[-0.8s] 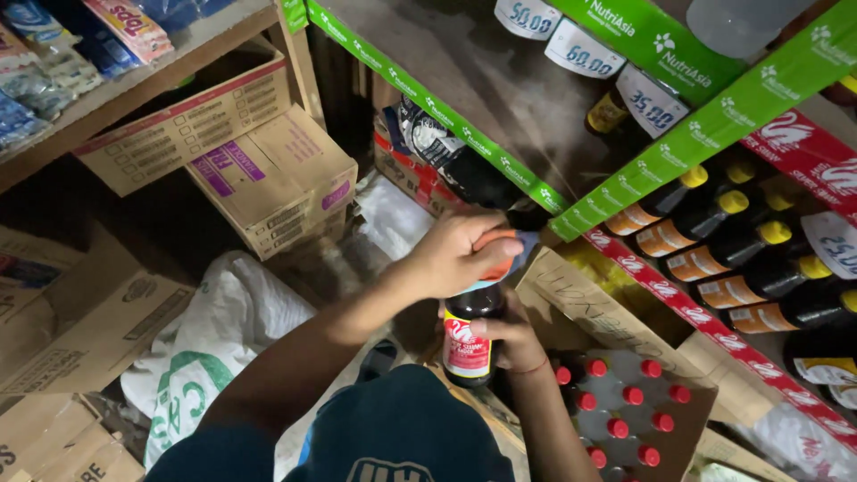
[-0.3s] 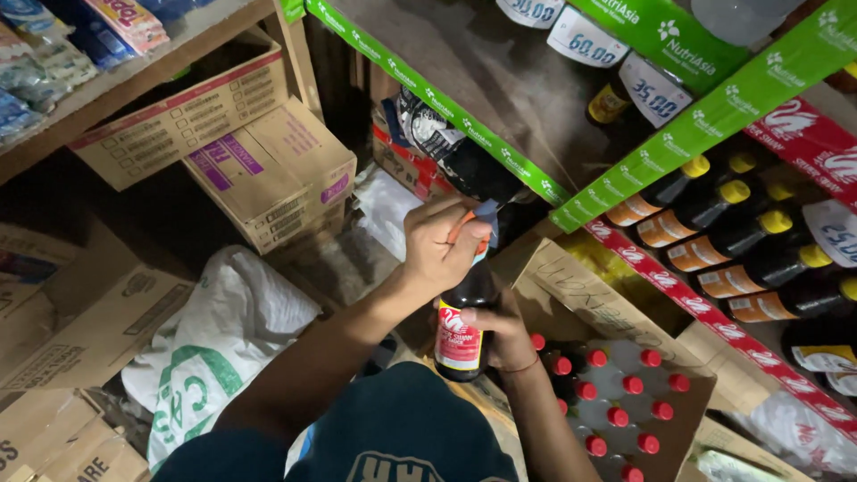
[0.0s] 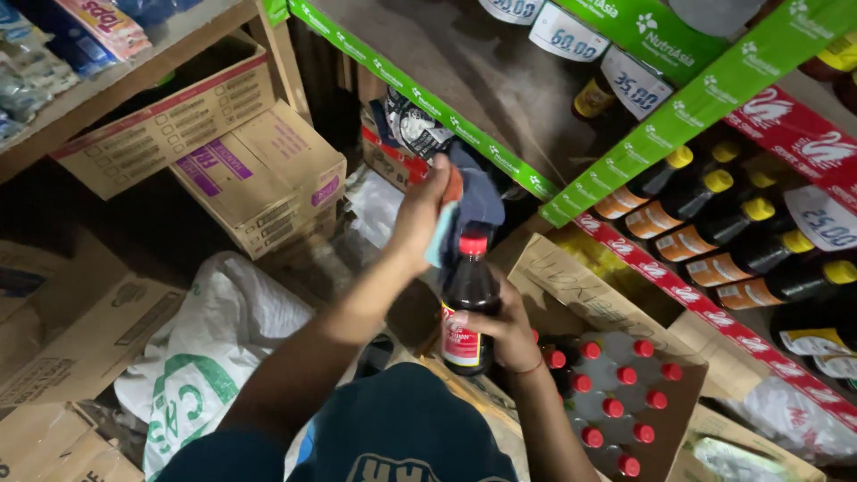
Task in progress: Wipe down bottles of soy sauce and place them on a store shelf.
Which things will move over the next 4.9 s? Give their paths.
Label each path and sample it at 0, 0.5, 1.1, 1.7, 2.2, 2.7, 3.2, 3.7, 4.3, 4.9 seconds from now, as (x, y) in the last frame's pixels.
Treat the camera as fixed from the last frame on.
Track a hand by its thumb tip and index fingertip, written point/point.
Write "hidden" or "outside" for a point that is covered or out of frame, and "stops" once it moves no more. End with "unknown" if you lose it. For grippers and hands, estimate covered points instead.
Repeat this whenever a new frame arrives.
dark soy sauce bottle with red cap and red label: (467, 305) (509, 293) (548, 296) (559, 303) (584, 295) (554, 306) (547, 319) (561, 320) (592, 330) (592, 330)
dark blue wiping cloth with orange and teal patches: (467, 208) (491, 288) (489, 363) (468, 337) (459, 316) (448, 313) (462, 315) (469, 317) (541, 393) (558, 381)
left hand: (447, 169)/(453, 200) (489, 269)/(490, 246) (499, 293)/(510, 308) (486, 274)/(484, 285) (481, 290)/(467, 296) (462, 295)/(446, 303) (478, 299)/(462, 301) (480, 305)/(475, 294) (540, 367)/(546, 352) (547, 349)/(541, 330)
right hand: (461, 317)/(459, 276) (490, 301)/(510, 263) (545, 319)/(557, 267) (524, 312)/(559, 282) (568, 298)/(597, 283) (537, 309)/(549, 298) (542, 327)/(552, 295) (539, 316)/(554, 288) (552, 388)/(566, 369) (581, 385)/(595, 367)

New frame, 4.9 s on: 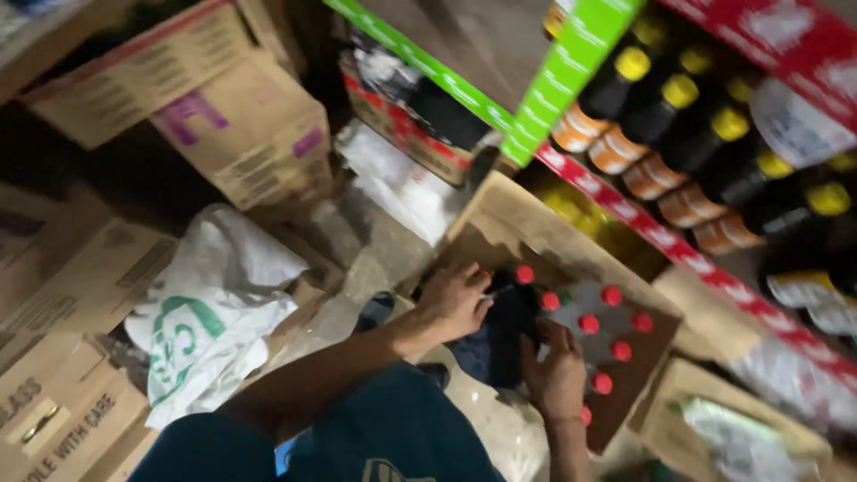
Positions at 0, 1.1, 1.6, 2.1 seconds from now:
left hand: (489, 302)/(483, 282) (263, 24)/(261, 18) outside outside
right hand: (523, 339)/(539, 320) (260, 120)/(263, 106) (257, 91)/(262, 84) (267, 87)/(268, 74)

